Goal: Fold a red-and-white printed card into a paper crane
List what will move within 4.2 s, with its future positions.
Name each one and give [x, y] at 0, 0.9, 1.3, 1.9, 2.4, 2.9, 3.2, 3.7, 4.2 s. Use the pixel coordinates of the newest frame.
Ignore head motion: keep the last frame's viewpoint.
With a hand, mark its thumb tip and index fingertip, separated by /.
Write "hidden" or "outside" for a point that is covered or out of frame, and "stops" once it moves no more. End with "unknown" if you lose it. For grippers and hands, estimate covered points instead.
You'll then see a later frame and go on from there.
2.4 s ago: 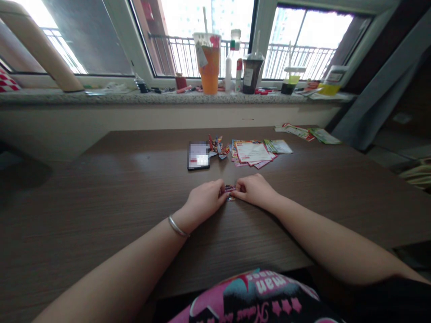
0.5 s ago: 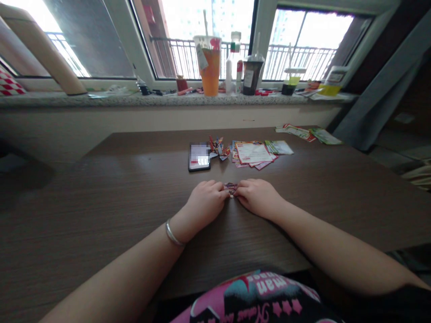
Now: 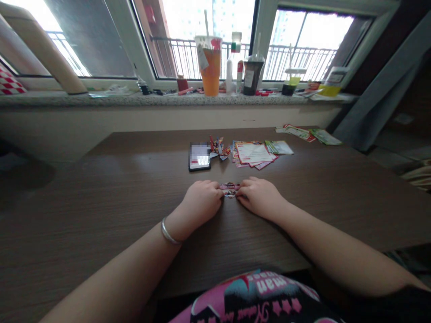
partly folded printed card: [230, 189] [231, 191] [231, 193] [230, 195] [230, 196] stops
left hand: [220, 197]/[220, 199] [221, 197]/[226, 197] [225, 198]/[223, 197] [225, 198]/[222, 199] [225, 196]/[223, 198] [225, 196]/[225, 198] [225, 194]/[229, 193] [226, 193]/[228, 194] [226, 194]/[224, 195]

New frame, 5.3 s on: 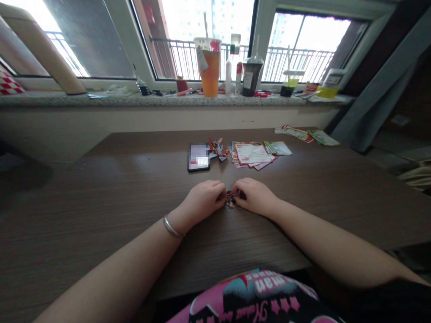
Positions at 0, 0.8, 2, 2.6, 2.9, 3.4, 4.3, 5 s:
right hand: [236, 198]/[235, 196] [234, 195]/[237, 196] [240, 193]/[237, 192] [236, 201]/[232, 196] [236, 199]/[233, 196] [239, 191]/[237, 193] [235, 189]/[238, 191] [235, 195]/[234, 196]

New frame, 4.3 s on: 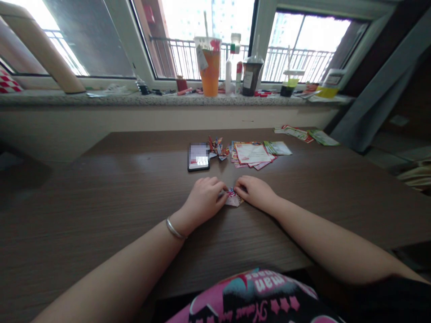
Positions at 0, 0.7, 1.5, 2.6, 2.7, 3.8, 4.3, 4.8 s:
right hand: [235, 189]/[238, 191] [235, 195]/[234, 196] [236, 198]/[233, 195] [233, 199]/[230, 198] [232, 199]/[231, 198] [229, 193]/[237, 196] stops

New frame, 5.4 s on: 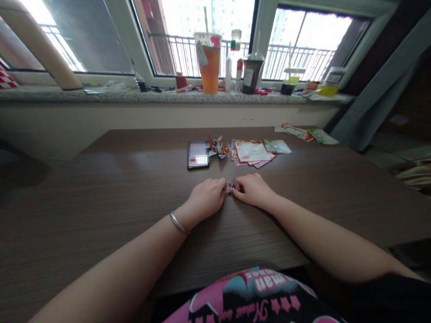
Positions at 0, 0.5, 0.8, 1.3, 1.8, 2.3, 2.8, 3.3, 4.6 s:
left hand: [225, 191]/[223, 192] [224, 195]/[229, 194] [222, 196]/[228, 196] [222, 197]/[227, 198] [215, 199]/[219, 202] [215, 198]/[221, 199] [219, 197]/[221, 198] [223, 198]/[231, 193] [229, 199]/[223, 196]

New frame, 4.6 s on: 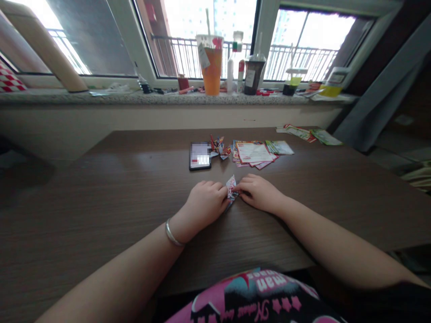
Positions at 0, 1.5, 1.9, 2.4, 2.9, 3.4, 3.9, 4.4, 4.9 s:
right hand: [240, 194]/[234, 193] [236, 198]/[236, 198] [236, 201]/[236, 200] [237, 202]/[236, 202] [235, 201]/[236, 201] [234, 197]/[240, 200] stops

